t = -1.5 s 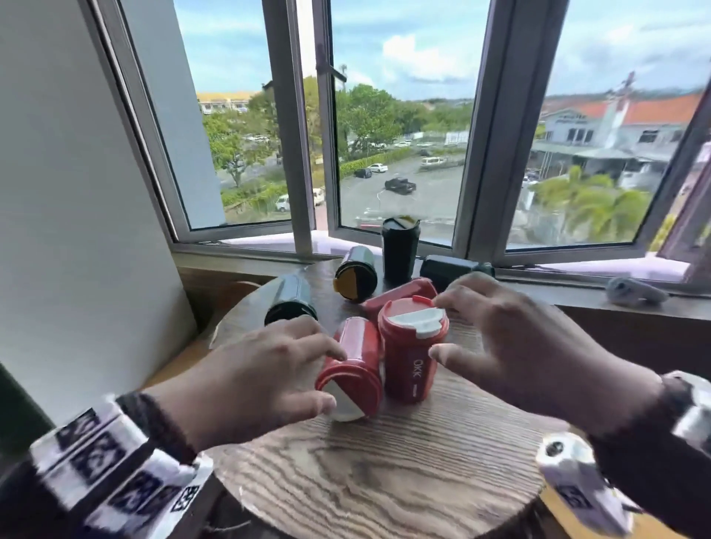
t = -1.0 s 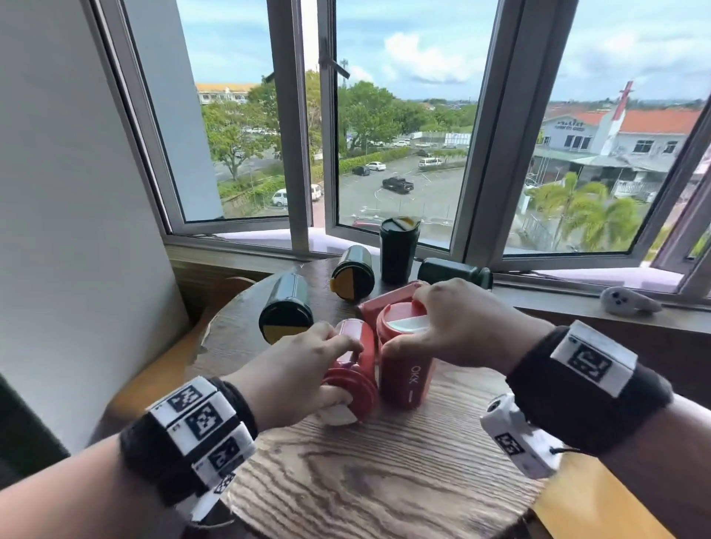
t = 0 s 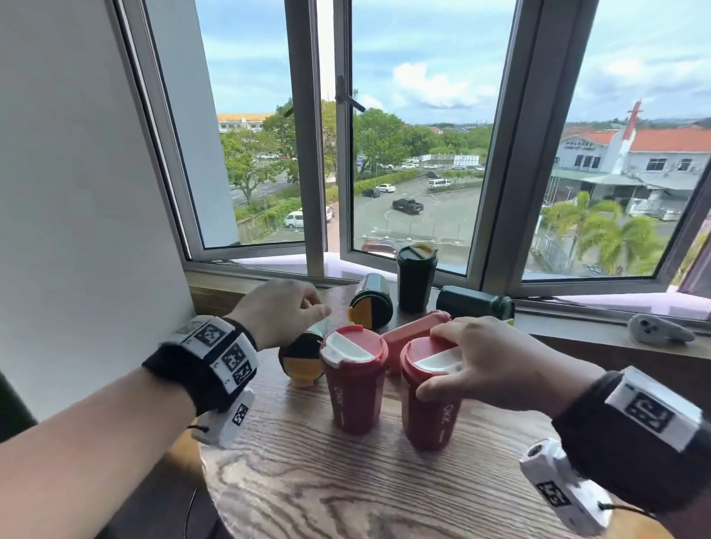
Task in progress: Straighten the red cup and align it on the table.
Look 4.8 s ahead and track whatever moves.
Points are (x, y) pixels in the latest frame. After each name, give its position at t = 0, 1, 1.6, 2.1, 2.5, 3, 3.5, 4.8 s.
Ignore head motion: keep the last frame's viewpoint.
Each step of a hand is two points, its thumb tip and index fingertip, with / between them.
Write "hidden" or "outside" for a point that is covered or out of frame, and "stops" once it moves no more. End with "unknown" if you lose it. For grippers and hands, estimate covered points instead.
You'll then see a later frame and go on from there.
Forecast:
green cup with yellow flap: (303, 353) (302, 334) (319, 323) (319, 318) (316, 318) (316, 318) (316, 322) (316, 325)
green cup with yellow flap: (371, 302) (371, 302) (371, 302) (370, 309) (370, 307) (354, 290) (364, 286) (364, 286)
left hand: (334, 308)/(320, 313) (331, 319)/(321, 299) (334, 319)/(324, 289) (332, 319)/(318, 284) (332, 318)/(319, 283) (331, 317)/(319, 282) (330, 318)/(318, 284) (336, 321)/(322, 288)
right hand: (413, 395)/(428, 357) (413, 395)/(430, 346) (429, 298)/(420, 276) (397, 314)/(340, 308) (375, 315)/(347, 306) (346, 280)/(339, 270) (367, 255)/(360, 242) (467, 286)/(464, 282)

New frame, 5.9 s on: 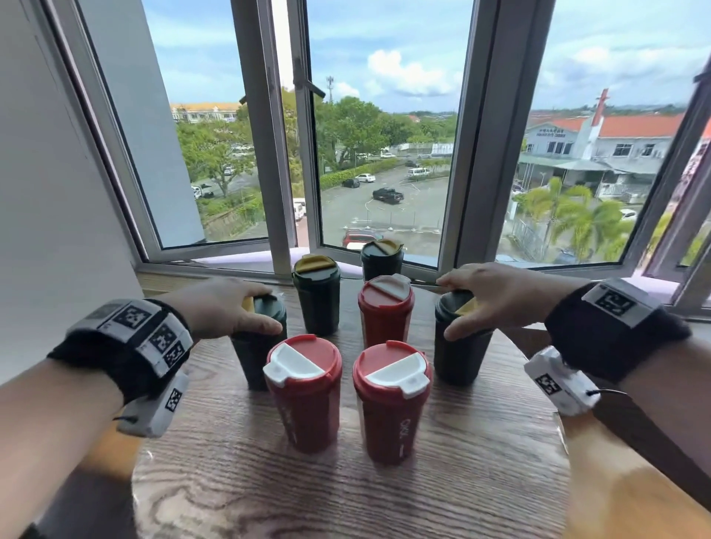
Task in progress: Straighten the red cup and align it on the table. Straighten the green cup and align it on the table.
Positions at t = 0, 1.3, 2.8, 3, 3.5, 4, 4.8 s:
red cup with white flap: (306, 393) (334, 387) (330, 380) stops
red cup with white flap: (391, 401) (398, 385) (403, 381) stops
green cup with yellow flap: (260, 345) (247, 322) (262, 342) (277, 330) (328, 310) (335, 313) (333, 314)
green cup with yellow flap: (461, 339) (451, 325) stops
left hand: (288, 328)/(274, 291) (347, 390)/(330, 317) (281, 332)/(264, 300) (295, 322)/(282, 289) (342, 311)/(329, 277) (355, 316)/(337, 294) (351, 317)/(344, 302)
right hand: (443, 335)/(438, 282) (380, 387)/(398, 344) (402, 309)/(370, 267) (390, 320)/(357, 290) (388, 316)/(377, 288) (388, 320)/(375, 292) (383, 316)/(384, 300)

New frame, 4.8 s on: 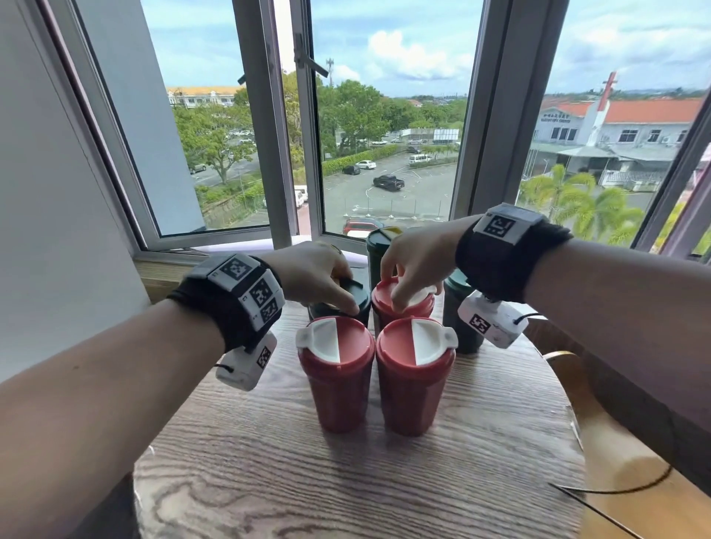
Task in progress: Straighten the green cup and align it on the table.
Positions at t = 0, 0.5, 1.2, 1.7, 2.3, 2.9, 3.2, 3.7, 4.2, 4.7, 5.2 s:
green cup with yellow flap: (324, 267) (322, 264) (331, 259) (320, 264) (333, 262) (340, 265) stops
green cup with yellow flap: (379, 252) (379, 252) (379, 252) (379, 252) (379, 252) (379, 252) (379, 252) (379, 252) (385, 240) (389, 240) (448, 231)
green cup with yellow flap: (462, 317) (471, 307) (441, 288) (428, 279) (398, 266) (393, 265) stops
left hand: (359, 308)/(351, 292) (327, 254)/(321, 248) (340, 261)/(318, 243) (325, 255)/(308, 258) (335, 259)/(320, 268) (343, 256)/(334, 265) (344, 257)/(332, 267) (347, 257)/(331, 268) (348, 261)/(342, 250) (349, 260)/(344, 248) (354, 266)/(356, 252)
right hand: (392, 307)/(392, 290) (444, 274)/(436, 254) (437, 287)/(420, 259) (433, 266)/(443, 271) (410, 255)/(415, 263) (407, 259)/(411, 265) (406, 257)/(410, 264) (398, 251)/(407, 258) (395, 252)/(385, 232) (392, 248)/(383, 227) (438, 216)/(444, 191)

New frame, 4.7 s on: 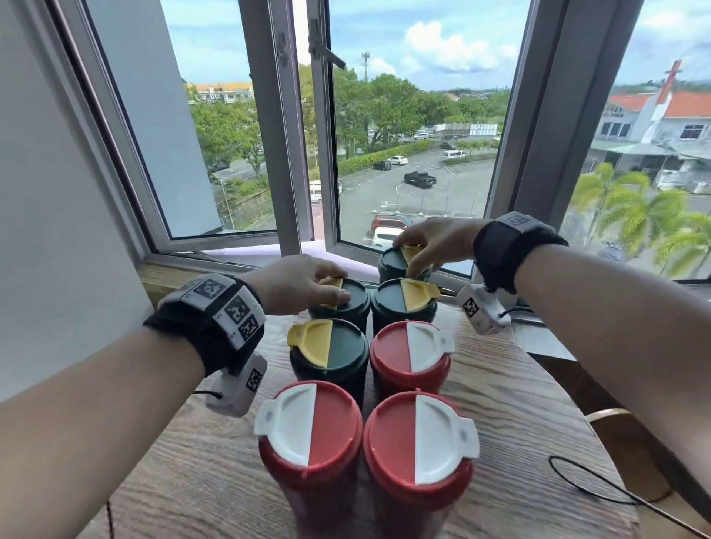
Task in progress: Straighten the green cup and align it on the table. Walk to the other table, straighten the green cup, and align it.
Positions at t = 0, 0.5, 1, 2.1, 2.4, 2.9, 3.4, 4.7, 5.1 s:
green cup with yellow flap: (403, 264) (476, 267) (547, 374) outside outside outside stops
left hand: (350, 293)/(348, 274) (349, 310)/(356, 287) (315, 408)/(345, 363) (274, 432)/(317, 412) (277, 432)/(318, 411) (210, 471)/(278, 418) unknown
right hand: (407, 275)/(399, 246) (463, 248)/(473, 211) (532, 330)/(559, 213) (275, 536)/(408, 506) (269, 538)/(408, 506) outside unknown

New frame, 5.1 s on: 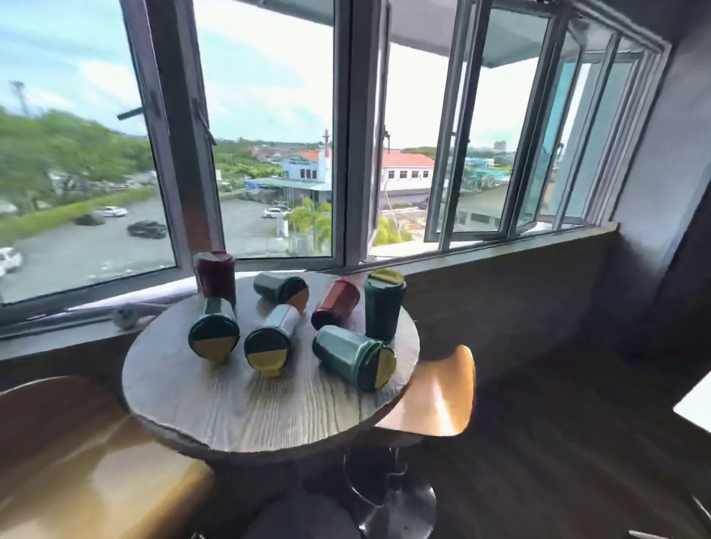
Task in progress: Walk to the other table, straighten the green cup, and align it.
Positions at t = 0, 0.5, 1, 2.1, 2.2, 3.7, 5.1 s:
red cup with white flap: (336, 304) (336, 304) (336, 304) (324, 294) stops
green cup with yellow flap: (272, 339) (272, 339) (272, 339) (275, 331) (275, 332) (289, 312) (286, 311)

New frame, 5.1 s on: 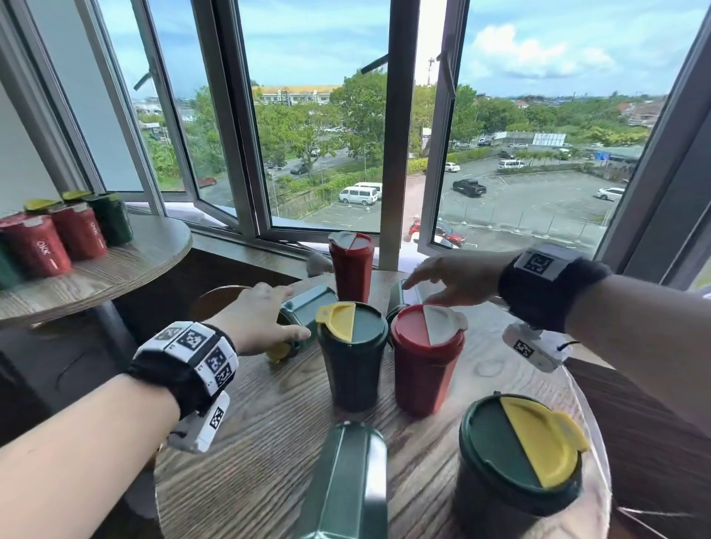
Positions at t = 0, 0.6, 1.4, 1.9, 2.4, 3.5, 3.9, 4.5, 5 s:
green cup with yellow flap: (302, 317) (303, 299) (357, 286) stops
green cup with yellow flap: (398, 300) (411, 288) (459, 298) (456, 272) (447, 273) (413, 273) (407, 278) (408, 280) (405, 284)
left hand: (310, 333)/(290, 289) (312, 299)/(294, 268) (389, 289)/(348, 286) (377, 272)/(349, 271) (365, 293)/(358, 260) (359, 292)/(359, 261) (361, 278)/(352, 267) (340, 275)/(343, 283) (339, 276)/(339, 287)
right hand: (416, 304)/(399, 288) (426, 308)/(393, 304) (459, 309)/(429, 294) (460, 263)/(460, 277) (443, 282)/(443, 271) (425, 292)/(419, 272) (429, 273)/(418, 266) (442, 279)/(445, 287) (441, 280)/(439, 289)

